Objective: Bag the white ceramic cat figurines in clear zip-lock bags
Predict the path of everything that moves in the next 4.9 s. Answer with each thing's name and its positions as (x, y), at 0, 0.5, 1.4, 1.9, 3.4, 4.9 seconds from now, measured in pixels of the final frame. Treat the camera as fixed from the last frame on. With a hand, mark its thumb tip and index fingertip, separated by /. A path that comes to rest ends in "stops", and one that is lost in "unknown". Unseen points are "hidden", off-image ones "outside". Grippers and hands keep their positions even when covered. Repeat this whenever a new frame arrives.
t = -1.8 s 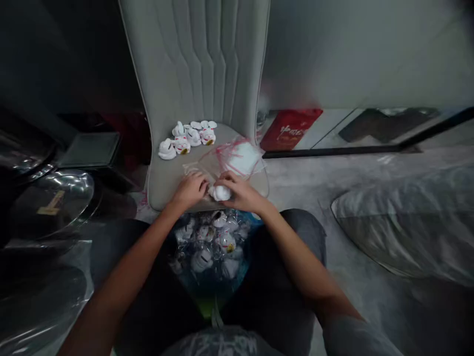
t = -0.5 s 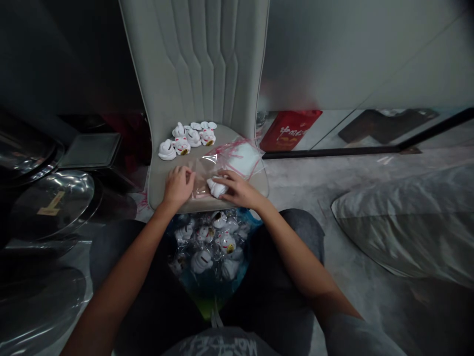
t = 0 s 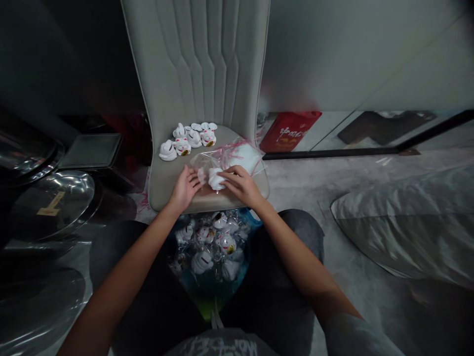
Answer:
clear plastic bag: (207, 173) (209, 175) (212, 177) (213, 179) (215, 177) (219, 181)
left hand: (188, 162)/(200, 171) (200, 168)/(209, 170) (215, 179)/(213, 177) (214, 183)/(213, 180) (210, 187)/(210, 190) (195, 186)/(202, 184)
right hand: (221, 183)/(214, 174) (217, 187)/(215, 171) (220, 180)/(217, 174) (220, 176)/(212, 176) (209, 194)/(206, 193) (237, 167)/(235, 162)

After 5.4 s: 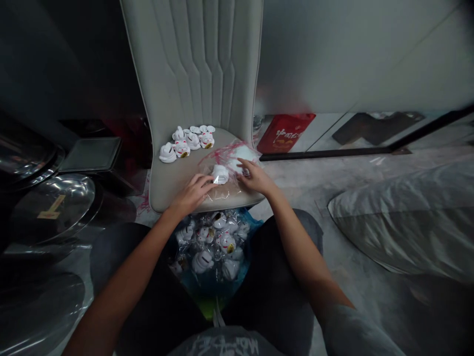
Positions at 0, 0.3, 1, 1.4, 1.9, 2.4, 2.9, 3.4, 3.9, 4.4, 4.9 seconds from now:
white ceramic cat figurine: (220, 175) (220, 175) (211, 180) (204, 189) (202, 189) (214, 183) (216, 180) (224, 182) (224, 182) (221, 182) (219, 181)
clear plastic bag: (220, 183) (220, 183) (211, 180) (204, 187) (203, 187) (212, 180) (214, 177) (224, 180) (222, 179) (219, 174) (218, 173)
left hand: (205, 193)/(219, 185) (211, 191)/(214, 193) (197, 171)/(199, 174) (199, 170)/(197, 170) (195, 167)/(193, 173) (186, 165)/(190, 170) (188, 163)/(192, 167) (203, 173)/(202, 169) (214, 179)/(211, 178) (199, 168)/(195, 172) (196, 170)/(192, 167)
right hand: (238, 176)/(234, 159) (241, 182)/(235, 172) (222, 181)/(221, 180) (216, 184)/(213, 179) (211, 190)/(211, 187) (232, 169)/(233, 176) (233, 164)/(234, 168) (235, 162)/(236, 167) (234, 162)/(236, 167) (238, 160)/(241, 161) (236, 162)/(242, 162)

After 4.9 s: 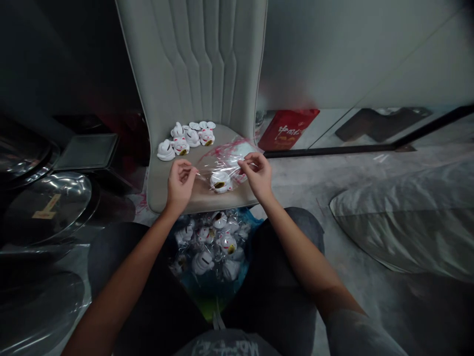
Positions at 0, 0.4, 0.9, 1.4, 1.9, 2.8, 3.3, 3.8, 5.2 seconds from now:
white ceramic cat figurine: (220, 181) (218, 183) (219, 185) (221, 185) (223, 217) (219, 250) stops
clear plastic bag: (218, 172) (217, 178) (217, 182) (218, 183) (222, 213) (219, 248) stops
clear plastic bag: hidden hidden hidden hidden hidden (227, 165) (205, 162) (208, 166) (206, 180)
left hand: (195, 169)/(191, 166) (196, 170)/(199, 166) (197, 173)/(200, 173) (198, 172)/(200, 173) (206, 207)/(204, 208) (217, 176)/(215, 176) (208, 170)/(204, 170) (207, 169)/(203, 171) (197, 185)/(210, 182)
right hand: (238, 160)/(243, 160) (236, 165)/(229, 164) (231, 170)/(228, 170) (232, 168)/(231, 170) (234, 202)/(233, 204) (223, 176)/(220, 177) (215, 171)/(214, 173) (209, 166)/(208, 164) (202, 140)/(206, 130)

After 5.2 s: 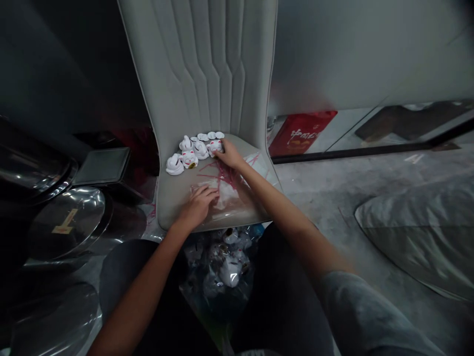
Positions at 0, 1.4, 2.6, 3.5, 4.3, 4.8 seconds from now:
white ceramic cat figurine: (215, 148) (256, 175) (233, 198) (231, 196) (231, 184) (229, 181)
clear plastic bag: (216, 195) (226, 182) (222, 184) (223, 184) (224, 182) (221, 184)
left hand: (206, 200)/(220, 196) (224, 196)/(226, 196) (220, 186)/(223, 189) (223, 187)/(223, 188) (228, 198)/(225, 195) (227, 204)/(227, 197)
right hand: (210, 151)/(214, 141) (244, 179)/(255, 166) (238, 205)/(228, 185) (227, 204)/(225, 183) (231, 191)/(229, 180) (231, 185)/(226, 175)

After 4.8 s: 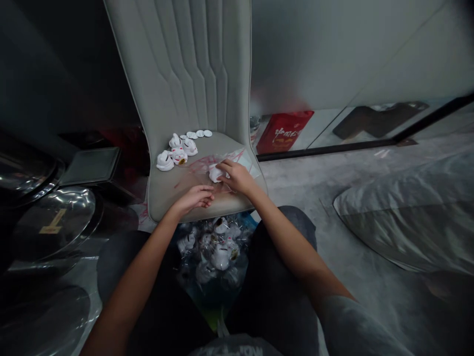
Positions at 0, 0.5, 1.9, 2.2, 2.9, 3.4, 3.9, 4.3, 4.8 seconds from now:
white ceramic cat figurine: (216, 173) (215, 172) (217, 173) (217, 173) (217, 173) (217, 173) (217, 173) (216, 178) (217, 183)
left hand: (215, 194)/(215, 189) (216, 199)/(217, 195) (216, 190)/(211, 196) (215, 191)/(209, 196) (213, 192)/(209, 196) (205, 192)/(199, 196) (192, 195)/(198, 182) (198, 177)/(200, 177) (194, 171)/(194, 170)
right hand: (219, 178)/(214, 169) (219, 177)/(214, 167) (212, 197)/(209, 198) (212, 197)/(210, 198) (214, 196)/(216, 198) (277, 152)/(277, 155) (230, 193)/(224, 185) (231, 175)/(233, 176) unknown

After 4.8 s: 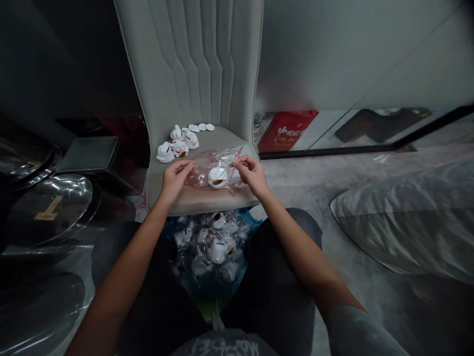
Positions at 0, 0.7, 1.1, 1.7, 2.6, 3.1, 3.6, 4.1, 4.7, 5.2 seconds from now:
left hand: (194, 164)/(194, 163) (202, 169)/(198, 163) (204, 162)/(202, 165) (199, 166)/(197, 161) (197, 172)/(196, 175) (210, 181)/(204, 162) (215, 189)/(202, 159) (214, 189)/(207, 166) (213, 188)/(208, 168) (214, 188)/(210, 171)

